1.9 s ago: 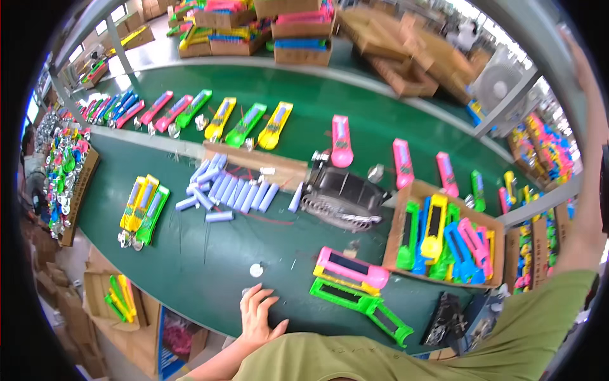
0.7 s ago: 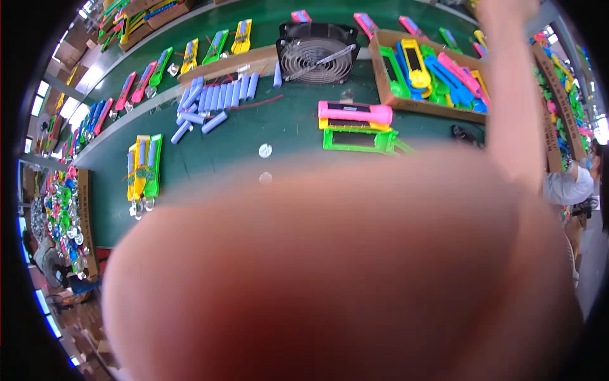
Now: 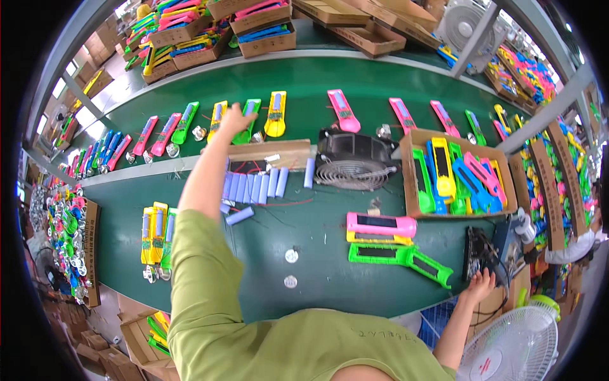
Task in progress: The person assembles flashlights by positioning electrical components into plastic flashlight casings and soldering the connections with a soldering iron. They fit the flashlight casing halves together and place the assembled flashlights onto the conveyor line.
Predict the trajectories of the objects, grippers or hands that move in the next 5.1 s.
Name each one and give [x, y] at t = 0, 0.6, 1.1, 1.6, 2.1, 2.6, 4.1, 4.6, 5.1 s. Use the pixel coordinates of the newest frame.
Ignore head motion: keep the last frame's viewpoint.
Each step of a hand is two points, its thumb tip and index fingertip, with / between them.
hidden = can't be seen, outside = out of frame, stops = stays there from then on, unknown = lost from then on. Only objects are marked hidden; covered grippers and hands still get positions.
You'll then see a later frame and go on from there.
green flashlight half with battery and circuit board: [247, 120] [187, 117] [150, 145] [135, 207] [127, 195] [285, 291] [313, 321] stops
green flashlight half with battery and circuit board: [185, 123] [182, 124] [150, 151] [136, 229] [139, 239] stops
soldering iron: [491, 261] [491, 261] [491, 261] [491, 261] [495, 262] [471, 280] [368, 294] [388, 310] [364, 295]
pink casing cover with solar panel: [381, 225] [381, 225] [381, 225] [381, 225] [381, 225] [381, 225] [330, 292] [329, 298] [323, 293]
left hand: [251, 117]/[236, 108] [192, 120]/[183, 112] [151, 165]/[139, 145] [138, 209]/[126, 206] [128, 200]/[116, 174] [260, 271]/[251, 263] [313, 297]/[316, 293] [295, 292]/[297, 289] [296, 293]/[297, 293]
right hand: [487, 271]/[492, 271] [499, 278]/[501, 276] [500, 269]/[504, 263] [499, 267]/[500, 262] [492, 252]/[491, 248] [465, 266]/[471, 255] [365, 294]/[359, 284] [365, 312]/[373, 300] [355, 295]/[355, 290]

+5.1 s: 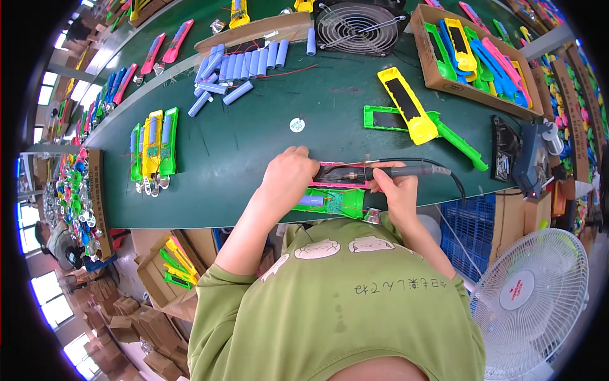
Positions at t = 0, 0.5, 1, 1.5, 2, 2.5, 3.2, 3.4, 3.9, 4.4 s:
soldering iron: [385, 172] [381, 174] [384, 173] [379, 177] [384, 173] [404, 190] [398, 188] [398, 186] [393, 178] [420, 178]
pink casing cover with solar panel: [338, 175] [338, 175] [338, 175] [338, 175] [341, 175] [345, 175] [345, 175] [344, 175] [332, 172] [334, 150]
right hand: [375, 172]/[375, 167] [365, 173]/[364, 168] [376, 171]/[375, 166] [363, 179]/[362, 171] [373, 175]/[372, 167] [380, 190]/[395, 166] [375, 191]/[387, 164] [376, 191]/[388, 164] [372, 186]/[379, 165] [408, 180]/[412, 169]

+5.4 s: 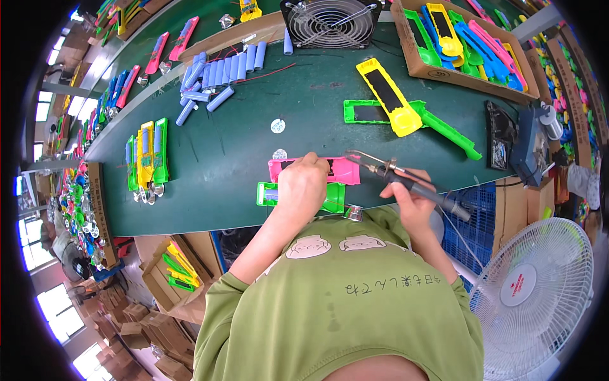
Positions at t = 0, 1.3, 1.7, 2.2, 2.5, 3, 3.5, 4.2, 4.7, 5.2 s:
green flashlight half with battery and circuit board: [302, 196] [306, 178] stops
soldering iron: [413, 187] [368, 170] [390, 206] [395, 201] [393, 200] [405, 198] [404, 204] [398, 206] [396, 207] [393, 205]
left hand: [322, 172]/[323, 172] [322, 183]/[321, 173] [321, 189]/[321, 183] [315, 187]/[314, 184] [314, 187]/[313, 184] [312, 186]/[311, 183] [305, 193]/[309, 185] [311, 195]/[315, 185] [310, 201]/[318, 188] [312, 199]/[319, 190]
right hand: [389, 186]/[393, 174] [343, 186]/[356, 144] [370, 204]/[375, 193] [376, 201]/[383, 186] [373, 202]/[379, 186] [388, 197]/[392, 182] [383, 202]/[388, 188] [379, 203]/[385, 192] [377, 205]/[381, 194] [374, 203]/[379, 193]

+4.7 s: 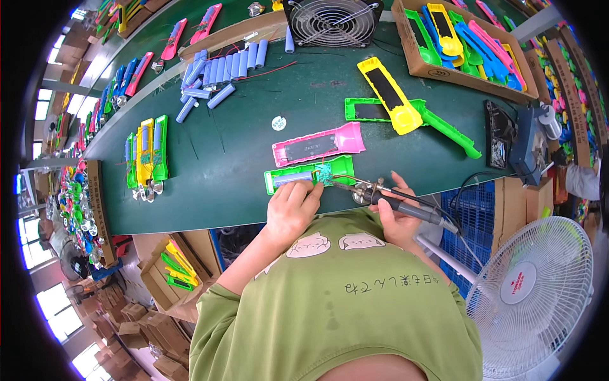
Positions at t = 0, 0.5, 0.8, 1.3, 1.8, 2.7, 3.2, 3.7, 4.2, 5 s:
green flashlight half with battery and circuit board: [310, 176] [310, 176] [310, 176] [310, 176] [310, 176] [299, 176] outside [221, 3] stops
soldering iron: [397, 205] [393, 202] [403, 200] [417, 198] [417, 197] [416, 186] [398, 166] [392, 165] [405, 159] [391, 119]
pink casing cover with solar panel: [318, 145] [318, 145] [318, 145] [318, 146] [320, 144] [295, 165] outside outside stops
yellow casing cover with solar panel: [389, 95] [389, 95] [389, 95] [389, 95] [389, 95] [389, 95] [389, 95] [389, 95] [389, 95] [373, 97]
pink flashlight half with battery and circuit board: [174, 39] [174, 39] [174, 39] [174, 39] [174, 39] [174, 39] [186, 36] [190, 36] [168, 31] [317, 193]
left hand: [311, 199]/[319, 185] [312, 196]/[319, 187] [314, 196]/[320, 186] [275, 168]/[276, 158] [284, 154]/[284, 151] [275, 186]/[254, 178] [201, 13]/[183, 16] [197, 26]/[185, 25] [166, 28]/[163, 11] [264, 176]/[256, 169]
right hand: [377, 203]/[382, 192] [375, 201]/[380, 191] [386, 198]/[390, 185] [398, 194]/[404, 181] [397, 192]/[405, 178] [395, 173]/[400, 165] [373, 161]/[381, 147] [365, 155]/[376, 142] [391, 140]/[404, 128] [385, 123]/[397, 97]

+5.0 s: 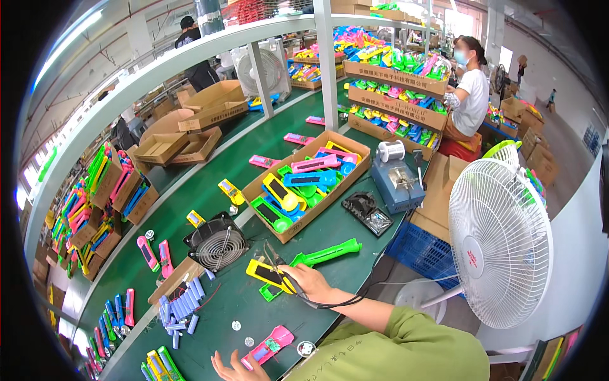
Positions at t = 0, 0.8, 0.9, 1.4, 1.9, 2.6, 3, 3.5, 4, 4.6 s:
soldering iron: [289, 280] [310, 323] [320, 327] [325, 318] [310, 329] [298, 314] [297, 315] [322, 321] [309, 322] [315, 321]
yellow casing cover with solar panel: [271, 276] [294, 308] [293, 313] [297, 306] [277, 328] [280, 331] stops
left hand: [245, 357]/[237, 355] [262, 341]/[263, 339] [255, 341]/[257, 339] [255, 346]/[254, 343] [253, 344]/[253, 343] [256, 341]/[257, 340] [255, 341]/[257, 339] [257, 341]/[257, 342] [255, 344]/[257, 343] [287, 356]/[287, 347]
right hand: [289, 284]/[281, 266] [314, 322]/[302, 317] [318, 324]/[304, 322] [322, 318]/[308, 311] [302, 330]/[291, 325] [291, 319]/[290, 316] [289, 321]/[288, 318] [307, 327]/[300, 318] stops

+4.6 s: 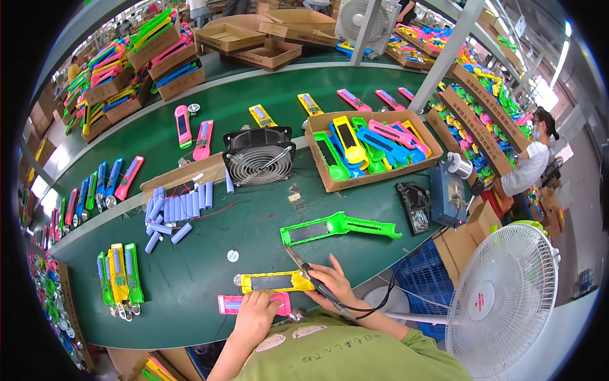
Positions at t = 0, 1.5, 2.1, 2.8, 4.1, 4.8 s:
soldering iron: [321, 288] [327, 284] [343, 268] [330, 266] [307, 277] [344, 291]
yellow casing cover with solar panel: [278, 282] [277, 279] [264, 280] stops
pink flashlight half with battery and circuit board: [254, 304] [254, 304] [254, 304] [254, 304] [265, 288] [265, 289]
left hand: [273, 312]/[278, 303] [269, 304]/[271, 299] [268, 282]/[269, 282] [268, 282]/[268, 281] [271, 305]/[273, 298] [273, 297]/[269, 295]
right hand: [308, 291]/[311, 273] [309, 289]/[312, 268] [325, 275]/[326, 266] [318, 270]/[317, 265] [295, 293]/[290, 262] [326, 295]/[329, 284]

